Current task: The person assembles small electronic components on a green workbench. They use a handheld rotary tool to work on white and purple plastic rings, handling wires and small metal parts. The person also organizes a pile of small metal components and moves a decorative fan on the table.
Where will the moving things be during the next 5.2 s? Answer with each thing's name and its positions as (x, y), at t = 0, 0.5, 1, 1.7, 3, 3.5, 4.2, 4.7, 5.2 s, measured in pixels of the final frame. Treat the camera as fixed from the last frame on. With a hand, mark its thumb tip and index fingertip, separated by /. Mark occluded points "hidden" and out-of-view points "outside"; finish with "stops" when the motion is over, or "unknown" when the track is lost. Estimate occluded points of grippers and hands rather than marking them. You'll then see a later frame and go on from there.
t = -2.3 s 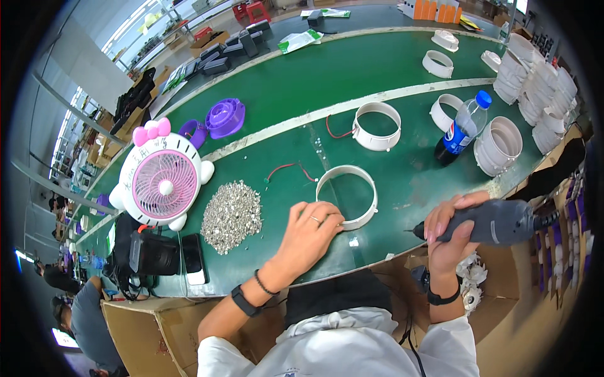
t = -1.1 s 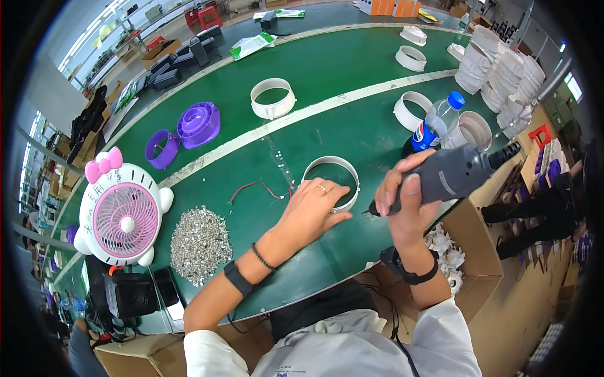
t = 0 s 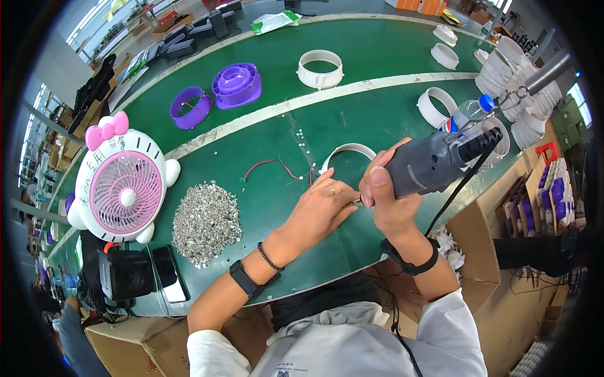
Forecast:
dark gray electric screwdriver: (425, 165) (450, 164) (419, 153) (463, 154) (504, 208) (505, 212) (404, 189) (382, 188) (376, 196)
white plastic ring: (351, 172) (354, 179) (350, 177) (352, 179) (213, 92) (218, 86) stops
purple plastic ring: (191, 107) (191, 107) (191, 107) (191, 107) (191, 107) (297, 70) (278, 209) (259, 210) (258, 210)
red and black wire: (311, 173) (311, 173) (311, 172) (311, 171) (324, 203) stops
red and black wire: (187, 105) (187, 105) (187, 105) (187, 105) (187, 105) (309, 71) (294, 208) (284, 209) (288, 207)
left hand: (355, 207)/(358, 198) (354, 197)/(356, 181) (344, 204)/(346, 197) (348, 199)/(347, 187) (217, 105)/(216, 97) (271, 116)/(276, 110) (316, 233)/(316, 220) stops
right hand: (367, 168)/(383, 161) (395, 166)/(400, 151) (369, 155)/(376, 147) (403, 149)/(409, 137) (491, 204)/(480, 185) (495, 210)/(479, 186) (351, 210)/(350, 178) (324, 207)/(336, 178) (314, 222)/(327, 192)

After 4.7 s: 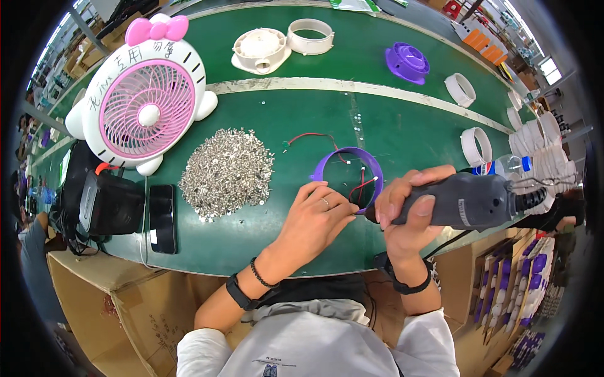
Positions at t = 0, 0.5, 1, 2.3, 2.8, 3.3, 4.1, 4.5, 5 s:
dark gray electric screwdriver: (458, 201) (451, 207) (471, 215) (508, 236) (521, 265) (525, 277) (536, 240) stops
purple plastic ring: (347, 181) (343, 180) (350, 185) (368, 192) (396, 212) (450, 201) (359, 32) stops
red and black wire: (319, 135) (319, 135) (319, 135) (319, 135) (319, 135) (319, 135) (322, 144) (337, 189) (119, 242)
red and black wire: (361, 187) (361, 187) (361, 187) (361, 187) (361, 187) (361, 187) (361, 187) (361, 199) (246, 251)
red and black wire: (359, 188) (357, 187) (364, 186) (363, 188) (374, 192) (347, 218) (347, 218) (347, 224) (140, 339)
left hand: (351, 219)/(354, 211) (352, 220)/(355, 211) (349, 220)/(352, 205) (347, 216)/(352, 206) (340, 214)/(347, 203) (343, 189)/(353, 182) (301, 129)/(303, 122) (340, 229)/(331, 208) (125, 290)/(135, 283)
right hand: (421, 201)/(419, 176) (415, 212)/(409, 186) (439, 217)/(427, 178) (491, 228)/(474, 194) (498, 245)/(486, 221) (499, 260)/(491, 236) (380, 228)/(407, 213) (367, 219)/(374, 214) (259, 271)/(268, 266)

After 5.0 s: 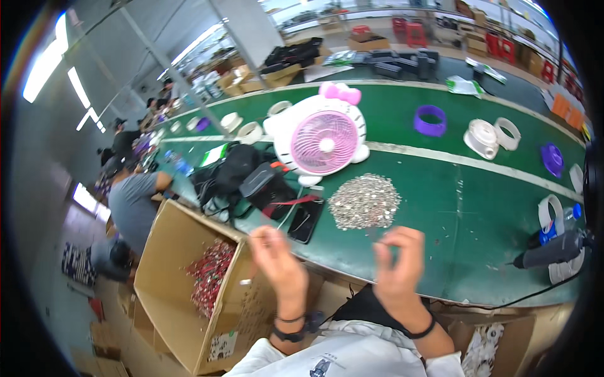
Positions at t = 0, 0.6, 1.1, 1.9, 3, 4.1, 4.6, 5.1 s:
pile of small metal parts: (363, 202) (363, 202) (363, 202) (368, 197) (356, 193) (359, 193) (354, 190) (356, 188)
left hand: (270, 232)/(277, 234) (189, 275)/(182, 273) (420, 272)/(417, 231) (375, 243)/(355, 204) (381, 229)/(354, 191) (373, 224)/(341, 188) (365, 217)/(338, 186) (358, 212)/(333, 183)
right hand: (377, 245)/(384, 241) (392, 247)/(408, 228) (433, 222)/(437, 207) (380, 227)/(406, 207) (364, 197)/(380, 174) (373, 229)/(367, 176) (368, 220)/(356, 174) (365, 219)/(356, 168)

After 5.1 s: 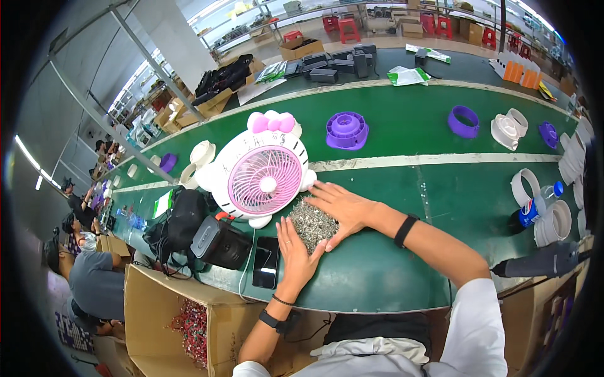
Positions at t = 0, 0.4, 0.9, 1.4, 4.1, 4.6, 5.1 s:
white plastic ring: hidden (299, 130) (297, 129) (349, 122) (397, 131) stops
left hand: (322, 242)/(288, 219) (359, 200)/(359, 198) (316, 140)/(307, 125) (355, 148)/(360, 142) (378, 279)/(374, 281) (376, 286)/(374, 287) (381, 303)/(380, 300)
right hand: (331, 249)/(309, 197) (393, 241)/(401, 235) (447, 275)/(461, 260) (452, 271)/(464, 260) unknown

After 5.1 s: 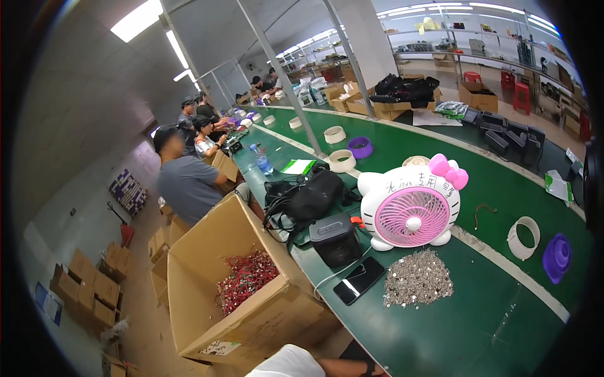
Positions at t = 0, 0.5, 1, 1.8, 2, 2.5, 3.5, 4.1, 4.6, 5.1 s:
left hand: (396, 373)/(397, 371) outside (405, 353)/(397, 356) (426, 351)/(428, 347) (475, 311)/(481, 301) (504, 269)/(511, 253) (503, 269)/(508, 261) (488, 266)/(496, 237) (408, 194)/(412, 181) unknown

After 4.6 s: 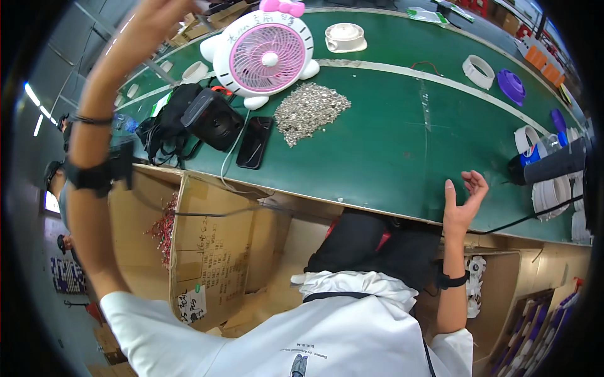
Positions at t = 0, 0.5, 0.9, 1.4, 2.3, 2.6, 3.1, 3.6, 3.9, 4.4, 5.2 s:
dark gray electric screwdriver: (557, 164) (557, 164) (557, 164) (557, 164) (557, 164) (557, 164) (558, 168) (557, 138) (547, 110) (484, 25) (487, 41)
purple plastic ring: (216, 56) (216, 56) (216, 56) (216, 56) (216, 56) (216, 56) (297, 50) (397, 111) (412, 121) (415, 126) (398, 109)
red and black wire: (425, 63) (425, 63) (425, 63) (439, 37) hidden hidden hidden hidden hidden hidden hidden
right hand: (449, 183)/(472, 172) (426, 183)/(439, 176) (430, 189)/(444, 179) (440, 192)/(449, 186) (437, 193)/(446, 186) (436, 195)/(443, 189) (464, 202)/(501, 202) (537, 165)/(555, 158) (535, 148)/(542, 137) (457, 100)/(469, 99) (468, 101)/(478, 102)

